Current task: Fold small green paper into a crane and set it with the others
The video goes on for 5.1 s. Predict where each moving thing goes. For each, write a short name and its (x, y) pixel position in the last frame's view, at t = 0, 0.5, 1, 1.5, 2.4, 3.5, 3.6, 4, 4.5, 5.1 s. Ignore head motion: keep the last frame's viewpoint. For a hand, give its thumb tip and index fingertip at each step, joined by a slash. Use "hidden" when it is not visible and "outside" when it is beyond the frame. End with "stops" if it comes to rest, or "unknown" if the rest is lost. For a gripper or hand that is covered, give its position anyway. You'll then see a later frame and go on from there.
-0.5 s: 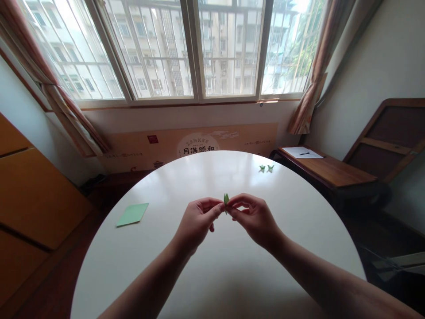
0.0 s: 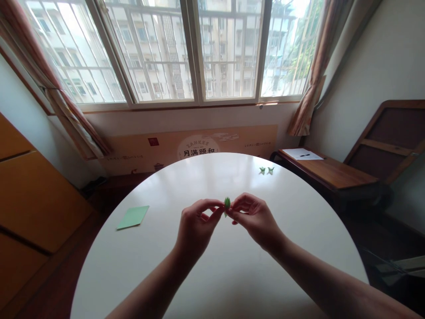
left hand: (223, 209)/(225, 207) (223, 209)/(227, 203) (223, 211)/(227, 210) (224, 212)/(226, 217) (225, 208)/(226, 214) (227, 211)/(227, 215) (226, 211)/(226, 215) (227, 213)/(227, 217) (226, 212)/(225, 218) (224, 211)/(223, 212)
right hand: (224, 215)/(233, 212) (225, 213)/(233, 210) (224, 212)/(232, 212) (226, 216)/(231, 213) (227, 216)/(227, 215) (224, 212)/(224, 216) (224, 213)/(223, 216) (225, 212)/(227, 218) stops

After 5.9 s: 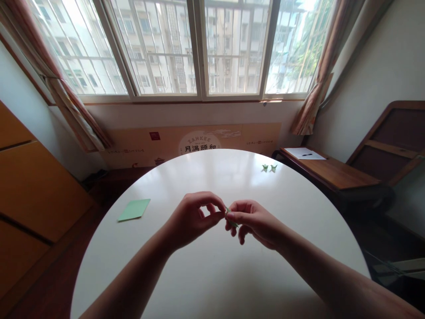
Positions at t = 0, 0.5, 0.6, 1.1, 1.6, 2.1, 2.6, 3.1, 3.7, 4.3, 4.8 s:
small green paper crane: (228, 214) (228, 214) (228, 213) (231, 210) (234, 209) (240, 202) (233, 202) (230, 200) (229, 205) (231, 211) (229, 212)
left hand: (224, 214)/(224, 216) (221, 214)/(224, 221) (222, 215)/(224, 222) (224, 215)/(229, 217) (228, 216)/(234, 218) (228, 210)/(231, 213) (232, 206)/(230, 208) (226, 197)/(227, 203) (226, 200)/(224, 203) (228, 203)/(228, 201) (223, 202)/(225, 199)
right hand: (225, 216)/(229, 221) (226, 217)/(230, 222) (226, 216)/(229, 220) (230, 212)/(230, 215) (232, 211)/(232, 213) (236, 204)/(240, 211) (233, 204)/(231, 203) (231, 202)/(231, 209) (234, 195)/(224, 211) (231, 207)/(225, 218) (227, 212)/(231, 220)

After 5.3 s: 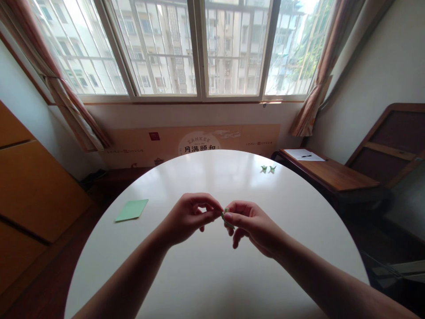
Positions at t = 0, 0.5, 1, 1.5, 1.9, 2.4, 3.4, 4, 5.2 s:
small green paper crane: (225, 215) (224, 216) (228, 213) (226, 209) (227, 211) (227, 213) (221, 219) (219, 228) (225, 215)
left hand: (222, 213)/(221, 216) (219, 214)/(220, 217) (222, 207)/(223, 211) (220, 207)/(223, 213) (220, 202)/(222, 208) (222, 215)/(222, 221) (218, 223)/(218, 226) (207, 231)/(209, 234) (218, 215)/(221, 220)
right hand: (223, 218)/(225, 222) (221, 219)/(224, 227) (223, 217)/(231, 224) (222, 216)/(223, 220) (226, 211)/(229, 217) (224, 220)/(226, 224) (220, 225)/(221, 226) (226, 235)/(223, 238) (222, 217)/(225, 221)

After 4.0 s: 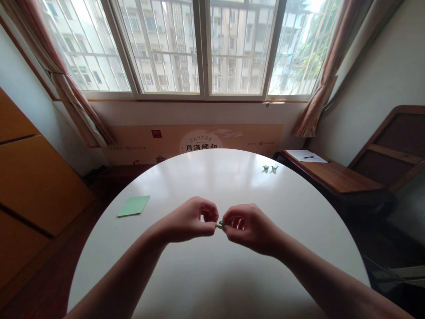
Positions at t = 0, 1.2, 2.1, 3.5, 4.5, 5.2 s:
small green paper crane: (220, 225) (227, 212) (229, 216) (229, 213) (241, 208) (233, 202)
left hand: (209, 229)/(211, 231) (220, 213)/(223, 218) (224, 212)/(225, 215) (223, 213)/(225, 219) (231, 221)/(235, 222) (231, 206)/(231, 208)
right hand: (228, 232)/(224, 235) (224, 214)/(227, 219) (228, 212)/(228, 221) (230, 214)/(230, 217) (235, 213)/(236, 217) (234, 202)/(232, 203)

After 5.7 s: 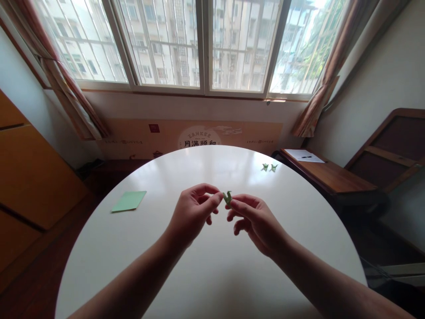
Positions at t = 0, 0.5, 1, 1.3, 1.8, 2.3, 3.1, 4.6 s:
small green paper crane: (228, 199) (226, 201) (229, 206) (227, 211) (228, 209) (226, 212) (226, 210) (230, 198)
left hand: (225, 195)/(223, 199) (225, 194)/(223, 198) (229, 197)/(224, 201) (227, 196)/(228, 193) (228, 203)/(225, 205) (223, 206)/(223, 211) (224, 205)/(226, 208) (238, 203)/(233, 206)
right hand: (229, 202)/(225, 203) (227, 204)/(224, 207) (230, 199)/(222, 207) (225, 209)/(219, 206) (227, 205)/(227, 206) (226, 208)/(228, 208) (228, 208)/(229, 207) (235, 202)/(233, 200)

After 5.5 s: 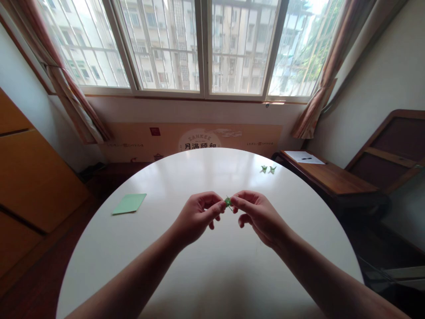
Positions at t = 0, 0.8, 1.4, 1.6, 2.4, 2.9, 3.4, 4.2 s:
small green paper crane: (228, 202) (229, 202) (221, 193) (224, 199) (243, 184) (286, 171) (269, 173) (269, 172)
left hand: (229, 204)/(225, 213) (226, 204)/(225, 213) (220, 197)/(218, 206) (225, 203)/(224, 210) (207, 190)/(209, 201) (210, 191)/(211, 202) stops
right hand: (230, 199)/(231, 206) (233, 197)/(234, 204) (231, 196)/(230, 194) (225, 205)/(227, 203) (246, 181)/(246, 182) (286, 168)/(286, 168) (273, 166)/(273, 165) (272, 165)/(273, 164)

